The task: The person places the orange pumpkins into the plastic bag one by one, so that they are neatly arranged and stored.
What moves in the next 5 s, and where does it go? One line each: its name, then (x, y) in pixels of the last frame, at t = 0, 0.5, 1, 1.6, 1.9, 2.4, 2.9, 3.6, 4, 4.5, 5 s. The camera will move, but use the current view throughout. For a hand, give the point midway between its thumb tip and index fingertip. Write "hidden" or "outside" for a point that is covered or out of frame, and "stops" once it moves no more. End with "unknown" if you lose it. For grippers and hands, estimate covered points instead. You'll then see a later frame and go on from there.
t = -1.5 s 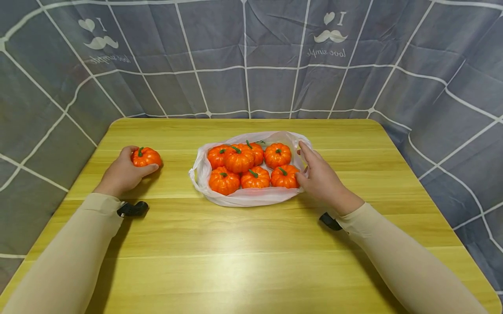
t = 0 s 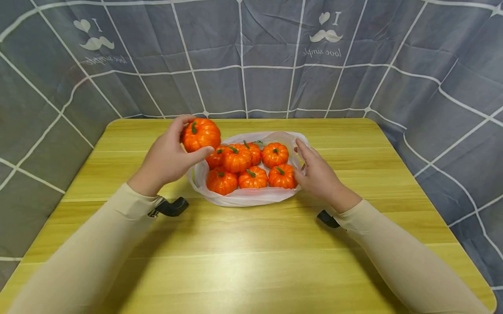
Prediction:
small orange pumpkin: (201, 136) (267, 149) (272, 155) (270, 157) (270, 158) (271, 157) (271, 157) (271, 157) (271, 157) (270, 157) hidden
left hand: (202, 133) (268, 149) (269, 156) stops

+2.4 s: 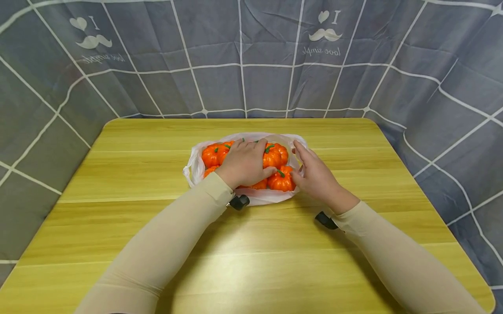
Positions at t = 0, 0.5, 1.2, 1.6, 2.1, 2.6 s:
right hand: (291, 156) (291, 156) (292, 153) (298, 147) (298, 145) unknown

